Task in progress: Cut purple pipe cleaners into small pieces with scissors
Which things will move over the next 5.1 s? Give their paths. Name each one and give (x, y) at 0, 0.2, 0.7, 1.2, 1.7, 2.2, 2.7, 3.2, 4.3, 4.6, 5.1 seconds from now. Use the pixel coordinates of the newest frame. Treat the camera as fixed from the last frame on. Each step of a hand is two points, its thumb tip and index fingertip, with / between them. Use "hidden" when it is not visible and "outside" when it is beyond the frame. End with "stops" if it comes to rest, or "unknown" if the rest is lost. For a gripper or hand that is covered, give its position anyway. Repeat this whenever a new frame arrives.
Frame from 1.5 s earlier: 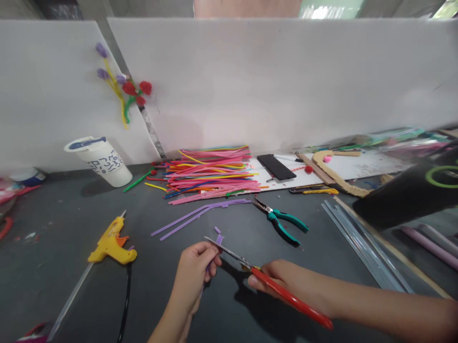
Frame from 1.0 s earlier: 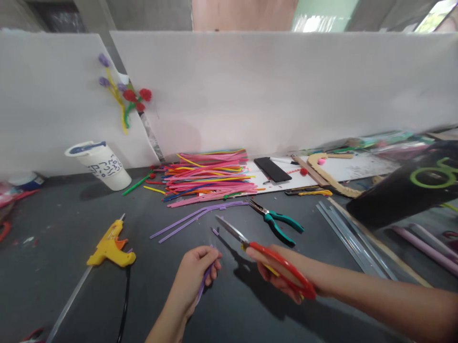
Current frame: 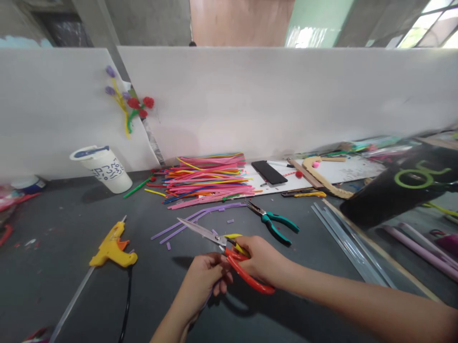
red-handled scissors: (229, 252) (230, 251) (229, 240) (257, 256) (254, 272) (253, 270) (249, 241) (235, 239) (236, 235) (260, 269) (254, 271)
bunch of purple pipe cleaners: (210, 293) (209, 296) (214, 284) (204, 273) (205, 274) (205, 276) (206, 282) (210, 291) (207, 276) (203, 271) (203, 273)
left hand: (233, 260)/(233, 272) (234, 261)/(234, 274) (230, 260)/(230, 270) (215, 244)/(217, 250) (217, 248)/(219, 257) (219, 250)/(219, 262) (221, 248)/(219, 241) (232, 260)/(220, 250) (221, 249)/(222, 257) (214, 245)/(217, 249) (215, 246)/(217, 254)
right hand: (230, 266)/(236, 264) (230, 264)/(236, 263) (236, 255)/(237, 255) (254, 267)/(264, 269) (249, 281)/(264, 292) (245, 276)/(273, 289) (240, 249)/(253, 262) (226, 259)/(231, 260) (234, 248)/(245, 249) (257, 281)/(273, 286) (248, 282)/(270, 289)

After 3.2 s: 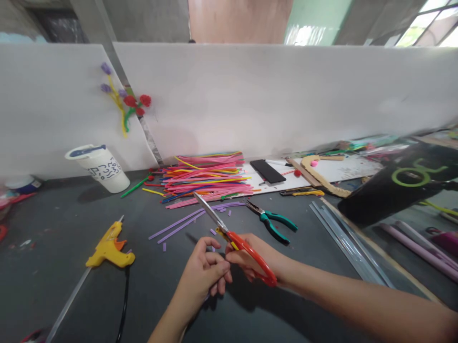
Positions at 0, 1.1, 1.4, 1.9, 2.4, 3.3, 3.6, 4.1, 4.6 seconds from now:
red-handled scissors: (233, 238) (235, 234) (258, 268) (252, 270) (248, 267) (225, 253) (227, 252) (227, 240) (248, 250)
bunch of purple pipe cleaners: (208, 291) (205, 276) (201, 271) (201, 273) (200, 273) (212, 285) (211, 289) (211, 284) (199, 271)
left hand: (230, 259)/(218, 249) (219, 249)/(220, 256) (212, 244)/(215, 248) (213, 246)/(215, 253) (213, 247)/(215, 254) (227, 267)/(233, 270) (229, 266)/(233, 274) (228, 260)/(228, 272) (209, 242)/(212, 248)
right hand: (224, 258)/(230, 259) (232, 247)/(243, 249) (255, 280)/(271, 285) (246, 281)/(268, 288) (241, 274)/(269, 284) (227, 266)/(232, 264) (229, 265)/(231, 265) (233, 256)/(235, 256) (244, 260)/(254, 262)

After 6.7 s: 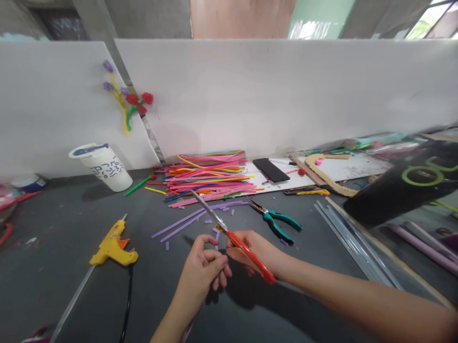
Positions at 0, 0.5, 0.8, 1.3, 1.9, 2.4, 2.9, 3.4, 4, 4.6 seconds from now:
red-handled scissors: (233, 236) (233, 233) (238, 231) (255, 269) (254, 268) (252, 265) (250, 232) (232, 246) (233, 240) (253, 251)
bunch of purple pipe cleaners: (205, 293) (207, 291) (200, 285) (198, 284) (197, 285) (199, 290) (201, 291) (207, 295) (207, 294) (194, 288)
left hand: (229, 253)/(217, 246) (229, 255)/(228, 270) (220, 247)/(221, 256) (214, 244)/(216, 252) (214, 245)/(216, 254) (218, 248)/(220, 256) (223, 249)/(225, 257) (230, 260)/(231, 276) (230, 260)/(231, 275) (211, 241)/(214, 247)
right hand: (226, 253)/(232, 256) (236, 249)/(236, 250) (234, 243)/(245, 246) (252, 282)/(271, 291) (248, 278)/(271, 286) (244, 272)/(273, 284) (238, 247)/(249, 254) (237, 261)/(237, 262) (244, 256)/(241, 258) (250, 268)/(264, 269)

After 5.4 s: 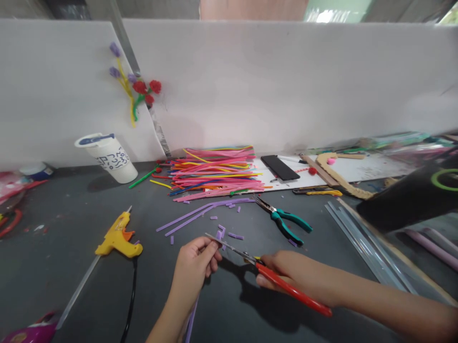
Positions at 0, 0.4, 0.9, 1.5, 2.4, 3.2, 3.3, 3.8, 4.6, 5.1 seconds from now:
red-handled scissors: (260, 268) (260, 267) (261, 256) (237, 244) (240, 236) (261, 268) (260, 268) (260, 268) (252, 235) (235, 241)
bunch of purple pipe cleaners: (200, 289) (200, 289) (200, 291) (208, 295) (210, 290) (204, 281) (203, 280) (202, 281) (206, 287) (209, 289)
left hand: (218, 240)/(221, 253) (220, 241)/(222, 252) (220, 242)/(222, 250) (237, 253)/(237, 265) (236, 257)/(236, 271) (218, 241)/(221, 247) (218, 241)/(221, 248) (219, 242)/(221, 250) (227, 244)/(229, 249) (235, 251)/(235, 260)
right hand: (256, 279)/(272, 288) (254, 276)/(275, 289) (254, 259)/(274, 275) (235, 258)/(238, 257) (245, 252)/(242, 252) (258, 284)/(272, 288) (255, 283)/(270, 287) (254, 278)/(271, 289) (245, 248)/(250, 259) (234, 253)/(237, 254)

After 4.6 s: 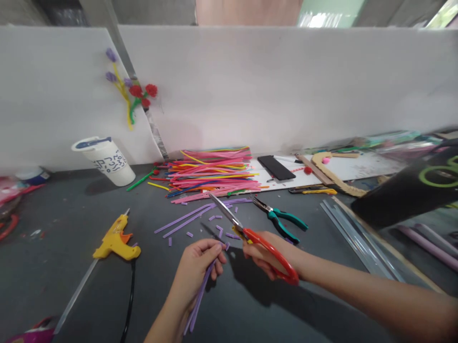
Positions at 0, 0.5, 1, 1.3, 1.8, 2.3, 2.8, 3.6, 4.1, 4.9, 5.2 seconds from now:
red-handled scissors: (248, 234) (232, 240) (235, 234) (237, 231) (261, 256) (258, 265) (258, 265) (255, 255) (241, 237) (240, 237) (253, 239)
bunch of purple pipe cleaners: (203, 287) (206, 289) (209, 286) (211, 281) (199, 275) (202, 275) (201, 277) (200, 283) (209, 285) (211, 284) (202, 270)
left hand: (223, 244)/(225, 249) (232, 250)/(232, 260) (232, 251)/(233, 261) (231, 252)/(231, 264) (213, 237)/(215, 243) (215, 240)/(218, 249) (215, 240)/(217, 247) (218, 240)/(220, 249) (230, 250)/(230, 262) (234, 257)/(233, 265) (218, 241)/(217, 246)
right hand: (241, 248)/(246, 258) (230, 252)/(234, 254) (236, 251)/(236, 252) (240, 248)/(238, 247) (256, 272)/(270, 271) (253, 276)/(271, 284) (254, 276)/(271, 284) (246, 256)/(267, 278) (232, 255)/(235, 252) (240, 251)/(242, 251) (241, 254)/(258, 258)

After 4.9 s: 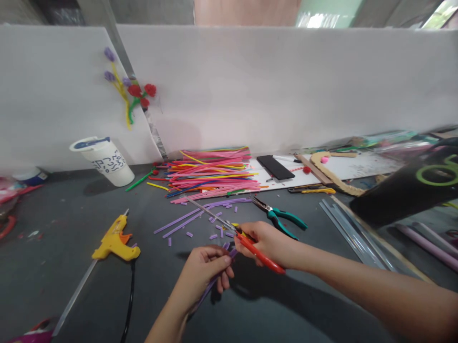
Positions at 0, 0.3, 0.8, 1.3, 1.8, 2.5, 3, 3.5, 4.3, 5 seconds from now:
red-handled scissors: (240, 236) (252, 239) (258, 265) (258, 265) (257, 266) (240, 250) (235, 248) (242, 230) (258, 266) (254, 266)
bunch of purple pipe cleaners: (211, 284) (202, 270) (204, 270) (204, 271) (204, 279) (213, 287) (212, 288) (210, 271) (206, 265) (204, 272)
left hand: (234, 257)/(233, 265) (218, 241)/(217, 246) (216, 241)/(217, 246) (216, 241)/(217, 250) (219, 245)/(219, 256) (236, 254)/(233, 264) (235, 255)/(232, 261) (223, 245)/(224, 253) (217, 241)/(217, 249) (215, 242)/(216, 252)
right hand: (240, 251)/(242, 251) (241, 253)/(258, 257) (249, 277)/(265, 282) (249, 274)/(266, 284) (249, 277)/(274, 290) (235, 259)/(239, 257) (233, 259)/(235, 254) (237, 245)/(248, 247) (251, 277)/(269, 287) (244, 277)/(267, 289)

